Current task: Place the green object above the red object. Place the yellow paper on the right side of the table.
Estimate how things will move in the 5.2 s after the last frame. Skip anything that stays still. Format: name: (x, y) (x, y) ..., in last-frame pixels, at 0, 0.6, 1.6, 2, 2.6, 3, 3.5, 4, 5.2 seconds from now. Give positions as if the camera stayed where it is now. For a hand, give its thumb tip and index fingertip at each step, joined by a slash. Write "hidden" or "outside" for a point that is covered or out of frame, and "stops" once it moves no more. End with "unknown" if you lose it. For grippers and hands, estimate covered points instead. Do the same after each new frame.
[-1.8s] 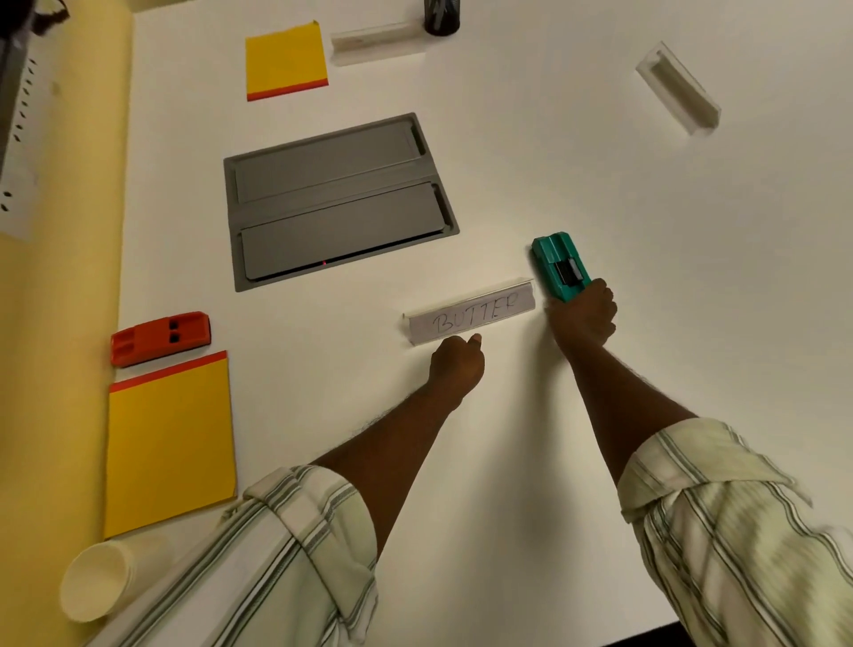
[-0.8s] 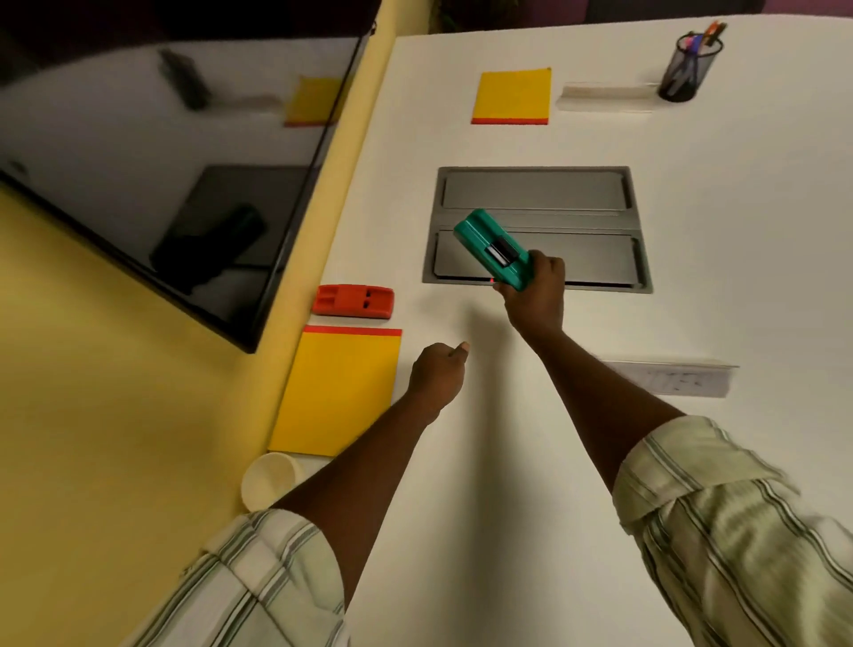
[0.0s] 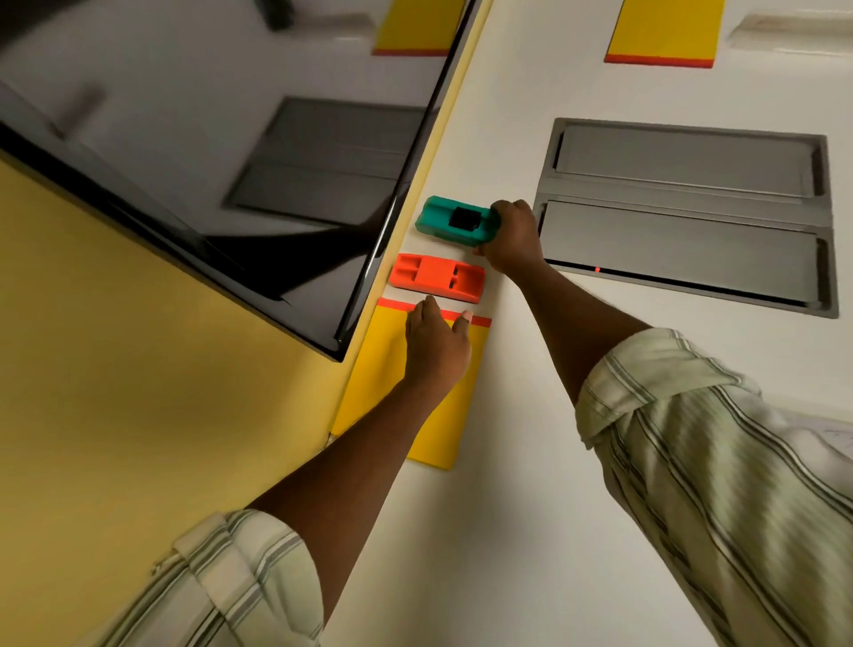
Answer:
left hand: (465, 309)/(426, 293) (460, 320)/(423, 305) (491, 374)/(449, 349) (536, 501)/(502, 452) outside outside unknown
right hand: (478, 247)/(491, 214) (465, 254)/(482, 217) (526, 312)/(545, 283) (596, 483)/(623, 456) outside outside unknown

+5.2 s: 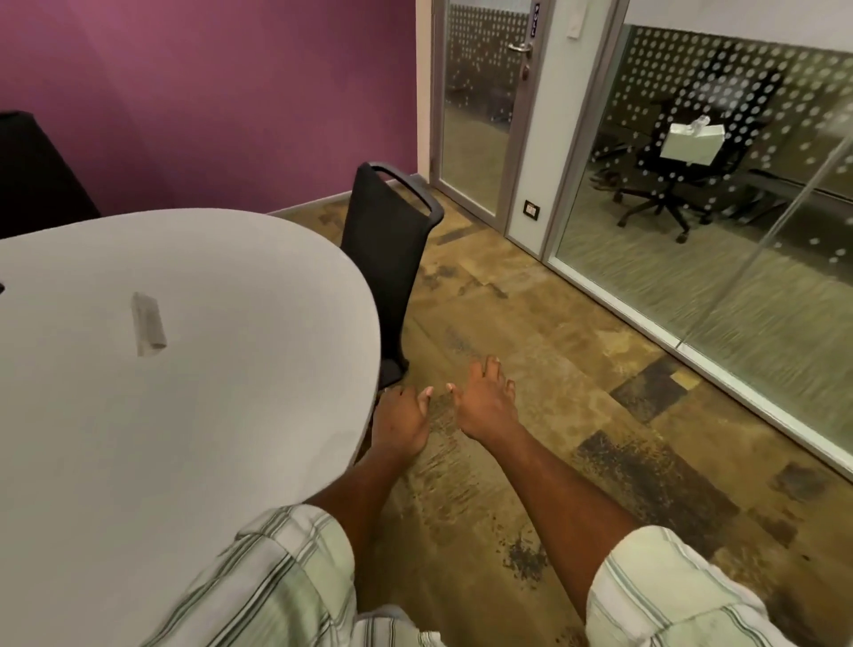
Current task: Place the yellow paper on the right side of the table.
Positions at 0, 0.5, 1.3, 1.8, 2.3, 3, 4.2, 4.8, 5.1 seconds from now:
left hand: (425, 386)/(417, 406) (487, 285)/(477, 288) (473, 174)/(451, 175) (410, 153)/(391, 159) (346, 136)/(330, 144) (255, 132)/(239, 143) (40, 134)/(23, 146) outside outside
right hand: (452, 381)/(477, 357) (505, 272)/(519, 257) (481, 177)/(483, 171) (418, 151)/(416, 146) (351, 139)/(344, 136) (260, 132)/(251, 128) (41, 136)/(24, 132) outside outside

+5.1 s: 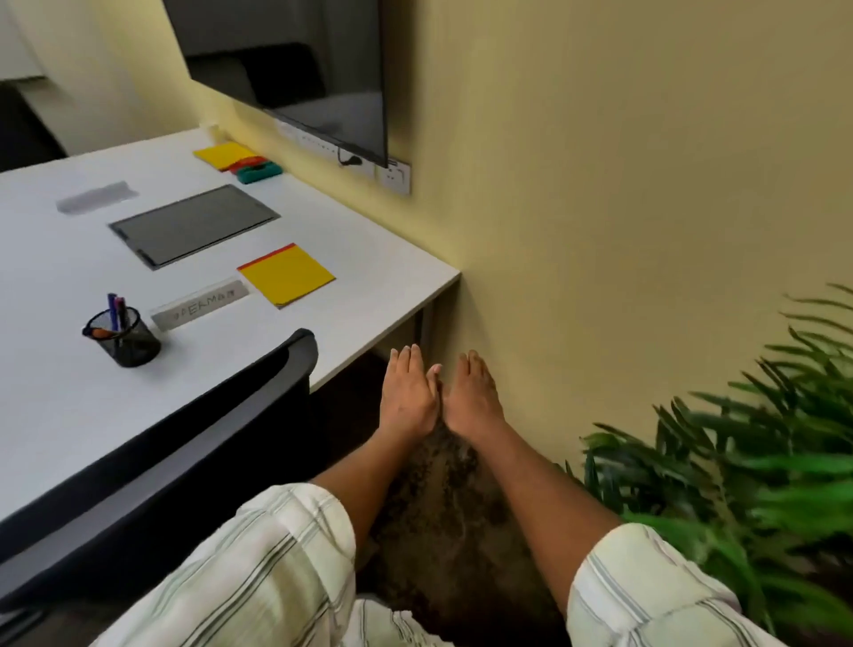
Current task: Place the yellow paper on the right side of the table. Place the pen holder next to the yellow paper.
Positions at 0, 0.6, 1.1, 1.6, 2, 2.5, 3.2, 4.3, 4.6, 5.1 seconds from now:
yellow notepad with red strip: (285, 275) (285, 275) (285, 275) (285, 275) (289, 270) (289, 278) (298, 239) (338, 228) stops
left hand: (432, 363)/(410, 345) (399, 282)/(386, 288) (334, 264)/(325, 267) (285, 254)/(281, 273) (272, 270)/(266, 287) (274, 281)/(268, 299) (280, 245)/(281, 246) (316, 239)/(324, 232) (319, 235)/(322, 225) (303, 236)/(307, 235)
right hand: (438, 376)/(464, 348) (411, 290)/(427, 270) (355, 260)/(368, 254) (322, 249)/(331, 245) (315, 262)/(327, 261) (311, 269)/(327, 267) (328, 231)/(335, 234) (361, 216)/(368, 215) (359, 216)/(365, 211) (330, 231)/(329, 226)

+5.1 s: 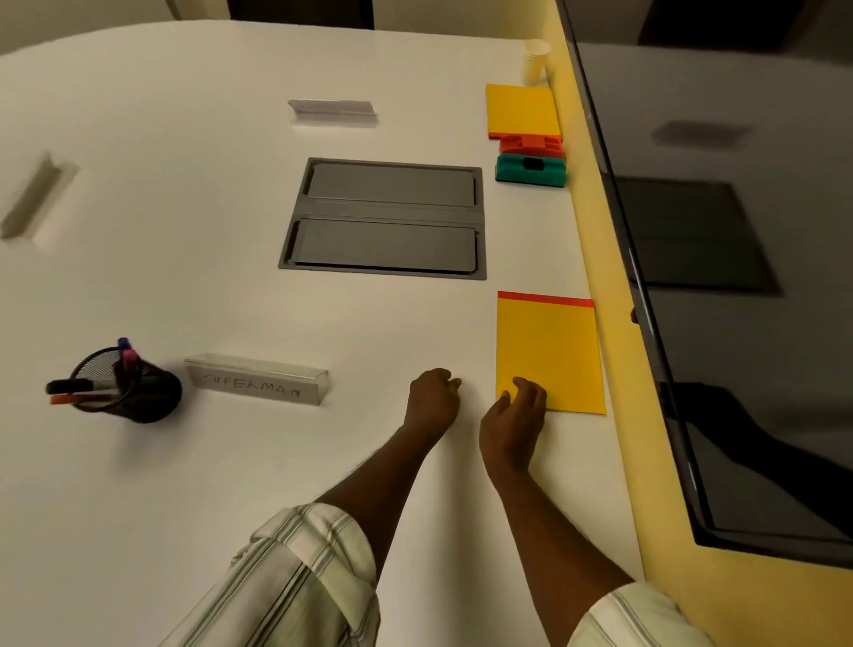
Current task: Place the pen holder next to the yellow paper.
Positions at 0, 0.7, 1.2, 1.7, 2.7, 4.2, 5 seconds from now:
black mesh pen holder: (129, 386) (129, 386) (129, 386) (129, 381) (309, 263) (553, 238) (553, 245)
left hand: (453, 382)/(451, 399) (263, 366)/(280, 387) (135, 422)/(118, 422) (121, 422)/(94, 394) (276, 313)/(277, 270) (420, 284)/(419, 268) (415, 323)/(411, 304)
right hand: (506, 398)/(514, 383) (319, 365)/(321, 349) (191, 390)/(200, 351) (111, 423)/(133, 365) (282, 285)/(326, 262) (535, 228)/(578, 237) (480, 323)/(502, 319)

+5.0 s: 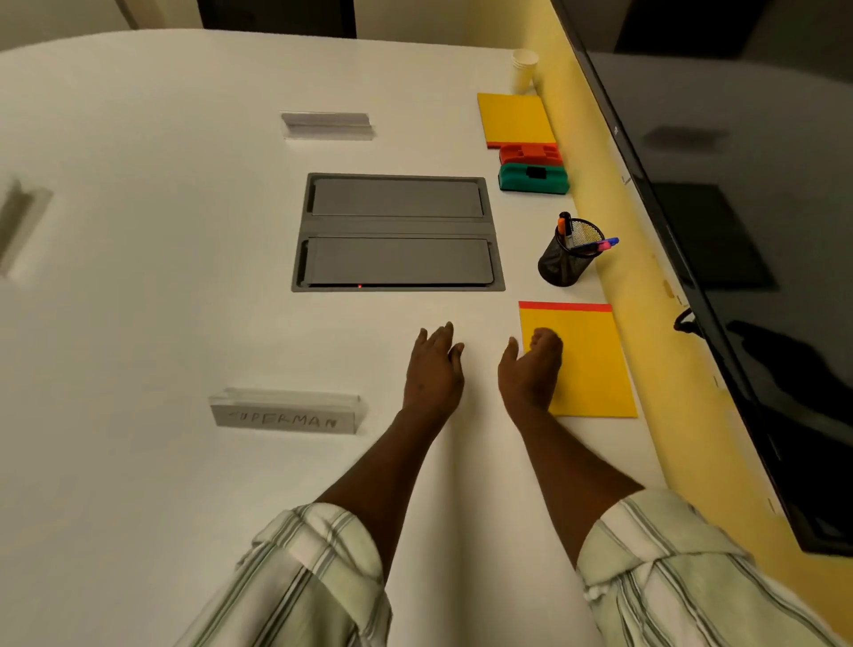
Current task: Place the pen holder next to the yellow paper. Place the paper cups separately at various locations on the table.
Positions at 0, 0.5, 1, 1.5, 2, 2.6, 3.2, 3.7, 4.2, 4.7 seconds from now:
left hand: (455, 344)/(446, 324) (425, 435)/(412, 411) (220, 545)/(206, 515) unknown
right hand: (516, 338)/(537, 333) (445, 425)/(459, 414) (263, 502)/(291, 463) outside unknown

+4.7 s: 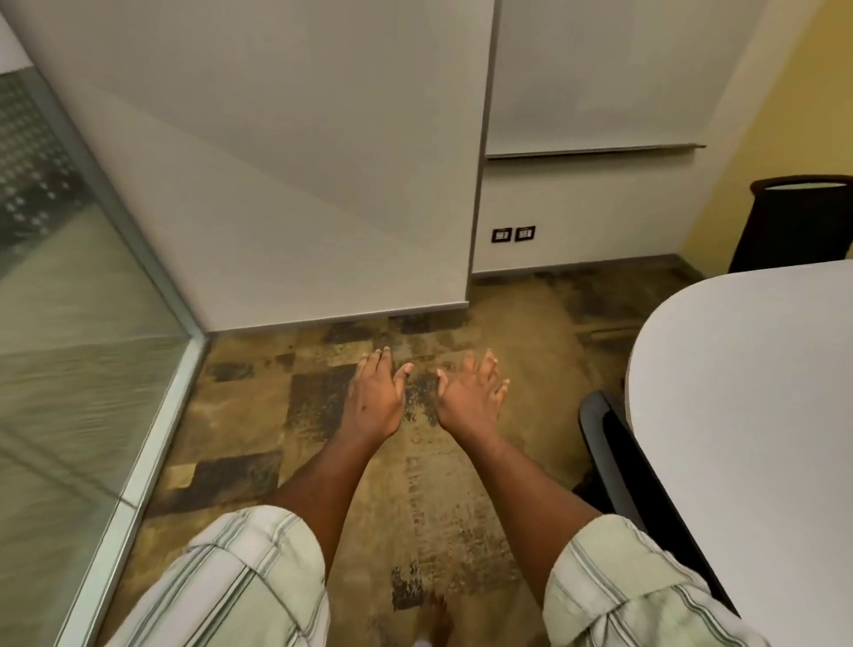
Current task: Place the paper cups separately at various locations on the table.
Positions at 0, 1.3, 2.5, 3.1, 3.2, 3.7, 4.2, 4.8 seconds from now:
left hand: (408, 359)/(388, 345) (589, 177)/(587, 172) (724, 139)/(727, 139) (811, 151)/(813, 158) (825, 154)/(827, 161) outside outside outside
right hand: (444, 363)/(475, 345) (604, 189)/(626, 189) (723, 148)/(744, 152) (815, 158)/(838, 162) (829, 162)/(852, 168) outside outside outside

